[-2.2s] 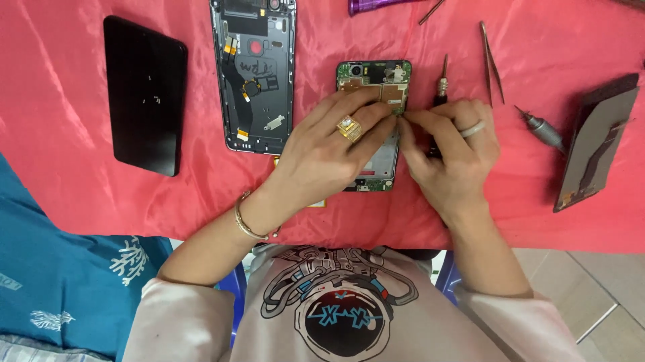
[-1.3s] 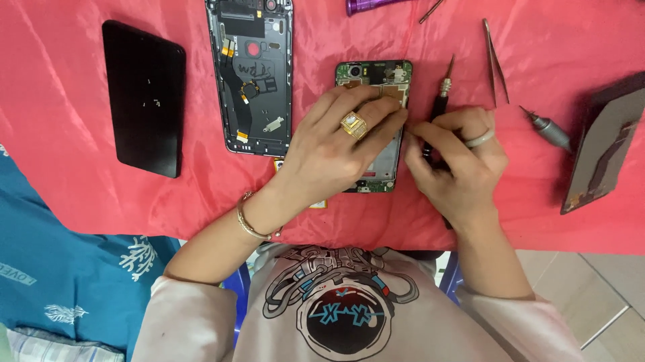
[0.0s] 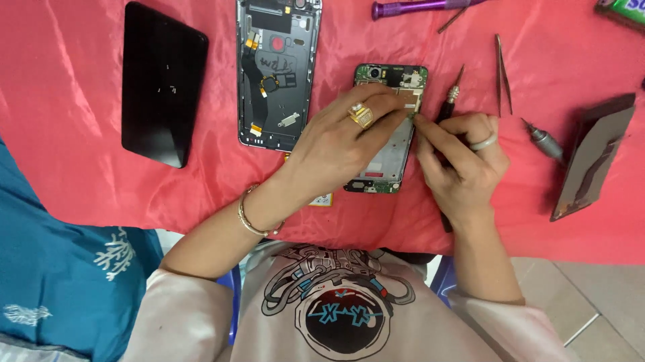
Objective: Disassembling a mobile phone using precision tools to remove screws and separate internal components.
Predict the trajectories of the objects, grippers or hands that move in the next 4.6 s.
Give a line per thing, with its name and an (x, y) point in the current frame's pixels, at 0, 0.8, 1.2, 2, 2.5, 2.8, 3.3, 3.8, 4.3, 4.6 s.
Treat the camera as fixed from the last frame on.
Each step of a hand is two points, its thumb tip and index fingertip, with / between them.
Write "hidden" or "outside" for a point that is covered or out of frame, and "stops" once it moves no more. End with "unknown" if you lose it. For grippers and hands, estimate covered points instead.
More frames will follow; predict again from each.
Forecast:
left hand: (394, 116)/(404, 108) (381, 118)/(391, 112) (382, 116)/(391, 108) (383, 123)/(396, 113) (384, 120)/(397, 114) (387, 121)/(397, 115) (393, 160)/(400, 157) (392, 203)/(391, 201) (388, 208)/(389, 199) (385, 210)/(391, 198)
right hand: (424, 119)/(421, 120) (414, 120)/(412, 118) (411, 124)/(407, 118) (433, 129)/(421, 116) (422, 127)/(415, 119) (423, 130)/(418, 119) (458, 149)/(456, 145) (409, 201)/(409, 200) (421, 199)/(417, 196) (422, 204)/(414, 196)

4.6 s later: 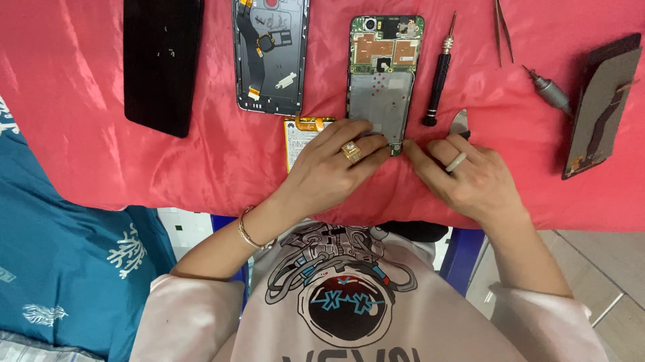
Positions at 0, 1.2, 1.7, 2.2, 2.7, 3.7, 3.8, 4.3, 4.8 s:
left hand: (383, 158)/(389, 150) (379, 150)/(390, 148) (382, 160)/(390, 151) (376, 157)/(386, 150) (370, 150)/(382, 152) stops
right hand: (422, 156)/(413, 150) (428, 145)/(407, 143) (415, 113)/(419, 100) (403, 79)/(408, 74) (406, 74)/(417, 77) (410, 80)/(420, 75) (410, 80)/(417, 74) (409, 77)/(414, 75) (414, 75)/(417, 72)

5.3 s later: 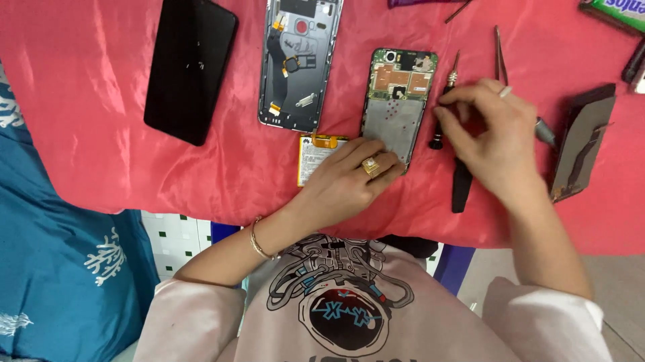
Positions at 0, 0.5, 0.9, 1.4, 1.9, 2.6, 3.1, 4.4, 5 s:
phone mid-frame with green circuit board: (395, 109) (395, 109) (395, 109) (395, 109) (395, 109) (395, 109) (395, 109) (400, 104) (435, 99)
thin white antenna cable: hidden hidden (419, 129) (419, 135) (421, 140) (434, 154) (441, 173) (446, 184) (443, 189)
left hand: (387, 162)/(397, 166) (388, 162)/(399, 165) (389, 165)/(398, 169) (392, 169)/(402, 169) (390, 168)/(403, 168) (393, 169)/(403, 169) (397, 172)/(400, 169) (356, 152)/(379, 137) (407, 176)/(405, 139)
right hand: (438, 106)/(442, 101) (432, 100)/(436, 100) (438, 116)/(442, 112) (426, 119)/(424, 111) (433, 133)/(432, 131) (452, 147)/(452, 147) (419, 168)/(418, 160) (421, 182)/(421, 177) (420, 181)/(423, 173)

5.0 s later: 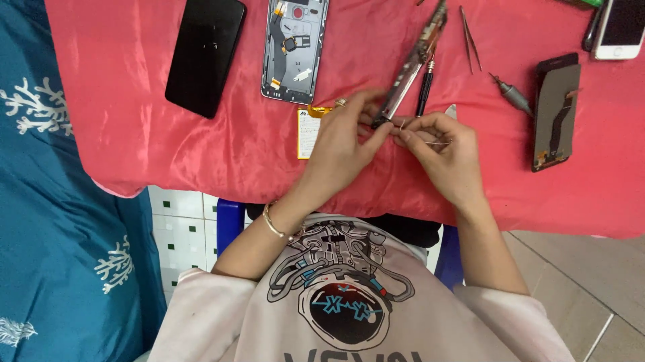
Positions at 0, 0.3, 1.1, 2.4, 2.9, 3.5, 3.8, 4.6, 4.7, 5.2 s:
phone mid-frame with green circuit board: (411, 62) (400, 75) (415, 75) (426, 79) (434, 79) (434, 78) (434, 78) (436, 82) (434, 78) (435, 58)
thin white antenna cable: (424, 141) (430, 155) (399, 146) (402, 147) (403, 148) (402, 148) (402, 147) (398, 144) (400, 147) (409, 139)
left hand: (389, 126)/(385, 92) (347, 111)/(358, 91) (360, 138)/(369, 106) (370, 144)/(371, 113) (369, 146)/(369, 112) (369, 145)/(369, 123) (367, 145)/(368, 126) (362, 134)/(366, 119) (362, 131)/(361, 128) (366, 125)/(370, 105)
right hand: (403, 135)/(405, 128) (402, 152)/(407, 144) (380, 152)/(383, 146) (378, 154)/(383, 146) (380, 153)/(381, 143) (380, 154)/(381, 145) (379, 153)/(380, 143) (381, 145)/(382, 134) (377, 143)/(380, 135) (379, 139)/(395, 140)

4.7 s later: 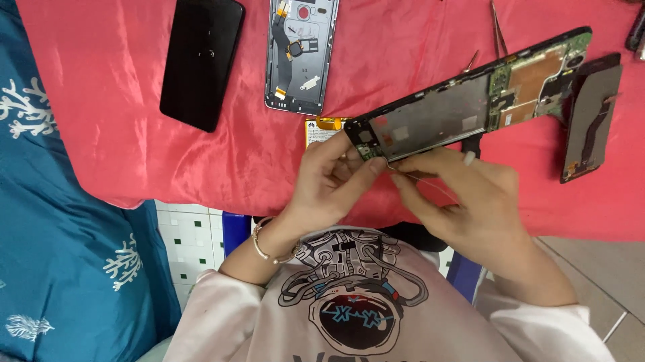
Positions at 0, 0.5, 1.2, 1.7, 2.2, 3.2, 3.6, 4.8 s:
phone mid-frame with green circuit board: (467, 102) (470, 78) (503, 60) hidden hidden hidden hidden hidden
thin white antenna cable: (425, 181) (433, 165) (480, 145) hidden hidden hidden hidden hidden
left hand: (382, 161)/(380, 158) (387, 155)/(391, 131) (392, 161)/(390, 127) (543, 35)/outside unknown
right hand: (399, 174)/(403, 168) (399, 164)/(417, 165) (422, 153)/(443, 154) unknown

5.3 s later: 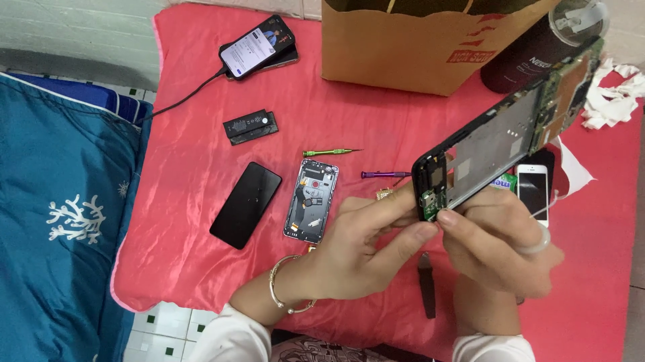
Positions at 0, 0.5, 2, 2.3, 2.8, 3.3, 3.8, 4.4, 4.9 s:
phone mid-frame with green circuit board: (507, 136) (513, 142) (515, 146) (509, 155) (505, 135) (507, 136) (504, 141) (503, 134) (509, 137)
thin white antenna cable: (509, 219) (509, 237) (487, 239) (467, 240) (471, 225) (482, 227) (478, 228) (478, 225) (484, 229)
left hand: (431, 227)/(444, 195) (428, 224)/(445, 178) (417, 210)/(431, 183) (405, 198)/(418, 180) (409, 184)/(418, 167) (411, 186)/(422, 163) (410, 188)/(417, 169) (412, 194)/(416, 179) (414, 204)/(423, 175)
right hand: (449, 210)/(450, 213) (439, 207)/(443, 213) (419, 207)/(424, 219) (412, 210)/(413, 216) (411, 201)/(422, 195) (430, 200)/(427, 201) (419, 198)/(422, 199) (418, 199)/(421, 196) (424, 204)/(426, 203)

